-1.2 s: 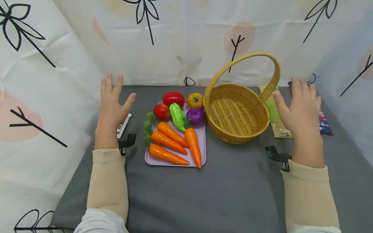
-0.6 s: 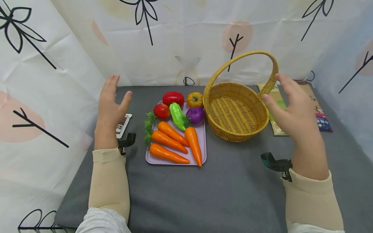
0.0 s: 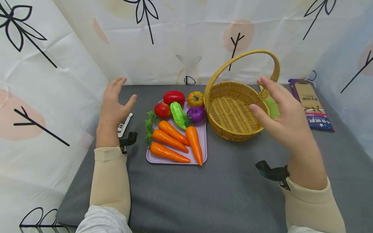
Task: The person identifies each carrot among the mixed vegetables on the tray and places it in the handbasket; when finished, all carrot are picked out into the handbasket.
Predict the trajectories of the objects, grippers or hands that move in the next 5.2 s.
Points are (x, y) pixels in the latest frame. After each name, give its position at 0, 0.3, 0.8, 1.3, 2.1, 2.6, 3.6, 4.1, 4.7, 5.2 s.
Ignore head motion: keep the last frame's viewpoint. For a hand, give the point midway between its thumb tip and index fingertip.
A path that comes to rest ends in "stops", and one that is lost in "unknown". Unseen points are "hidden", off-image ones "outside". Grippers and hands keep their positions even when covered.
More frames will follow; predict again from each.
orange toy carrot: (194, 144) (194, 144) (194, 144) (194, 144) (194, 144) (194, 144) (193, 143) (195, 134) (211, 120) (234, 106)
left hand: (128, 87) (133, 91) (140, 100) (149, 112) (154, 117) stops
right hand: (255, 92) (242, 98) (227, 106) (214, 114) (197, 131) (193, 137) (193, 142) (196, 133) (212, 120) (236, 104)

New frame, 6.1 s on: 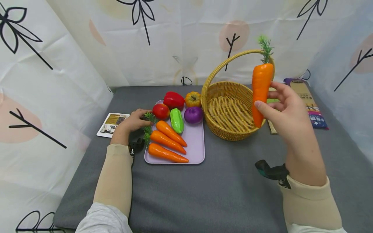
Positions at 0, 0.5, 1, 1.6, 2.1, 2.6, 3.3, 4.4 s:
orange toy carrot: (261, 93) (257, 94) (249, 98) (239, 100) (226, 109) (220, 117) (215, 122) (220, 123)
right hand: (263, 90) (259, 91) (251, 94) (241, 98) (227, 108) (224, 117) (220, 127) (224, 111)

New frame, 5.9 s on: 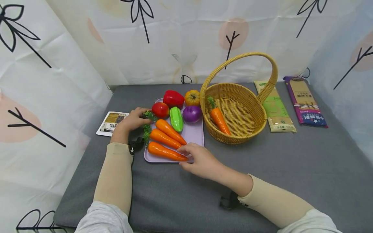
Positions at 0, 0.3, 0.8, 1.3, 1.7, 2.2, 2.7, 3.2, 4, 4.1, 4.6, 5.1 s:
orange toy carrot: (166, 152) (166, 152) (166, 152) (168, 146) (166, 144) (165, 148) (166, 145) (167, 140) (187, 111) (192, 107) (233, 80) (281, 64)
right hand: (178, 159) (179, 157) (180, 158) (183, 151) (182, 151) (179, 155) (175, 151) (177, 148) (204, 125) (209, 122) (251, 98) (298, 85)

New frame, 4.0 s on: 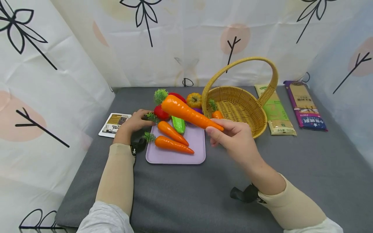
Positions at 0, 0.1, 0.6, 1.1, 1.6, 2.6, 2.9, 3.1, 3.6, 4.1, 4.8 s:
orange toy carrot: (189, 113) (194, 109) (234, 83) (279, 68) (299, 73) (269, 89) (253, 93) (243, 97) (235, 105) (231, 111) (225, 119)
right hand: (206, 127) (211, 124) (252, 101) (298, 89) (322, 85) (287, 99) (269, 101) (257, 103) (246, 108) (241, 116) (234, 133)

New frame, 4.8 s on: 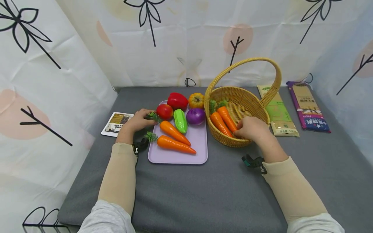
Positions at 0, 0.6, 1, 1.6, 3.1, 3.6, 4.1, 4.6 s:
right hand: (236, 134) (241, 114) (243, 108) (220, 126) (187, 153) (190, 154) (187, 151) (187, 151)

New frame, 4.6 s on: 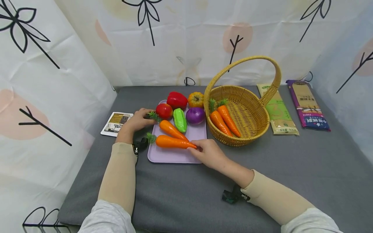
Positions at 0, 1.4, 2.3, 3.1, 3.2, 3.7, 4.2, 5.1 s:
orange toy carrot: (174, 142) (209, 103) (286, 70) (299, 78) (297, 79) (293, 87) (265, 94) (238, 106)
right hand: (186, 150) (230, 115) (308, 94) (323, 90) (321, 92) (316, 100) (281, 102) (249, 118)

